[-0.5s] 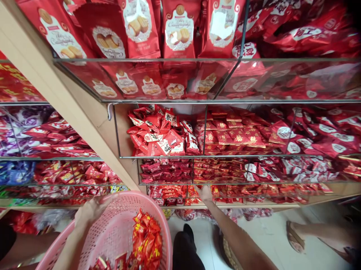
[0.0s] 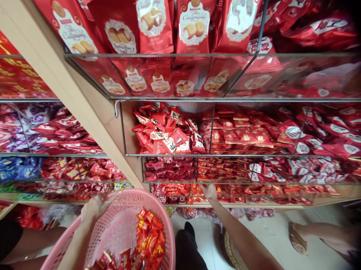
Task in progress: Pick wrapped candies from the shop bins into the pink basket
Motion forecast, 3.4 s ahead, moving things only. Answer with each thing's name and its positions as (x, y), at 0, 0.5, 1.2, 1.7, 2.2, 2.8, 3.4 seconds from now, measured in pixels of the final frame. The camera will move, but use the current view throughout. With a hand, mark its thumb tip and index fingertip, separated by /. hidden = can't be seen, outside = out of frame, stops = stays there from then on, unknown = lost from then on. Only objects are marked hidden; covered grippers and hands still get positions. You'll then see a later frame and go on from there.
pink plastic basket: (120, 240) (117, 247) (117, 249) (121, 244) (125, 240) (136, 246) (164, 243)
right hand: (201, 184)/(202, 186) (206, 189)/(209, 191) (150, 236)/(149, 227) (188, 207)/(185, 207) (198, 184)/(201, 186) (197, 185)/(199, 187) (213, 200)/(214, 191)

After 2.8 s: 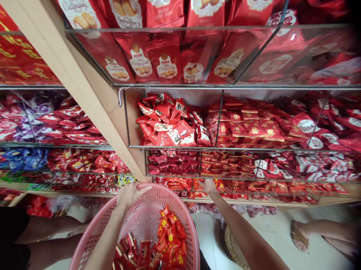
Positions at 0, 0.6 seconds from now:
pink plastic basket: (139, 236) (167, 235)
left hand: (147, 188)/(139, 190) (167, 184)/(158, 188)
right hand: (199, 180)/(202, 182) (216, 195)/(217, 186)

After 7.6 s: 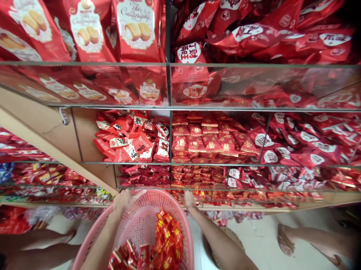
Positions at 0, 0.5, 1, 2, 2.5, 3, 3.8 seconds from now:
pink plastic basket: (138, 239) (138, 242) (138, 246) (139, 241) (140, 232) (140, 230) (138, 241)
right hand: (180, 194)/(182, 191) (180, 193)/(181, 194) (180, 229)/(180, 220) (174, 249)/(172, 243) unknown

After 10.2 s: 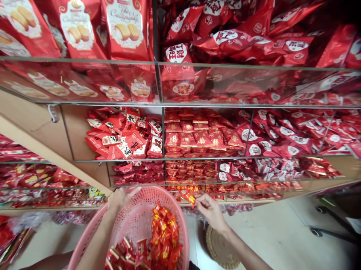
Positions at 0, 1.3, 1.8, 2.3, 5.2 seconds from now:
pink plastic basket: (133, 238) (135, 229) (135, 231) (133, 235) (135, 230)

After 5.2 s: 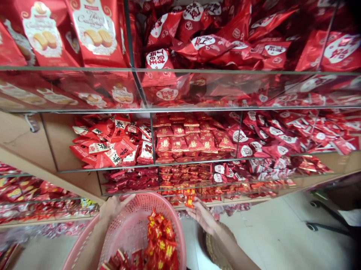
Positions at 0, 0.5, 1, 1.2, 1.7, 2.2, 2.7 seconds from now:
pink plastic basket: (130, 241) (129, 244) (128, 245) (127, 246) (127, 248) (128, 247) (129, 246)
red and yellow wrapped candy: (190, 200) (187, 211) (185, 217) (183, 223) (177, 219) hidden hidden
right hand: (192, 201)/(190, 200) (191, 213)/(191, 209) (189, 215)/(186, 210) (185, 220)/(181, 214) (175, 230)/(174, 217) (157, 223)/(156, 217) (162, 218)/(156, 214)

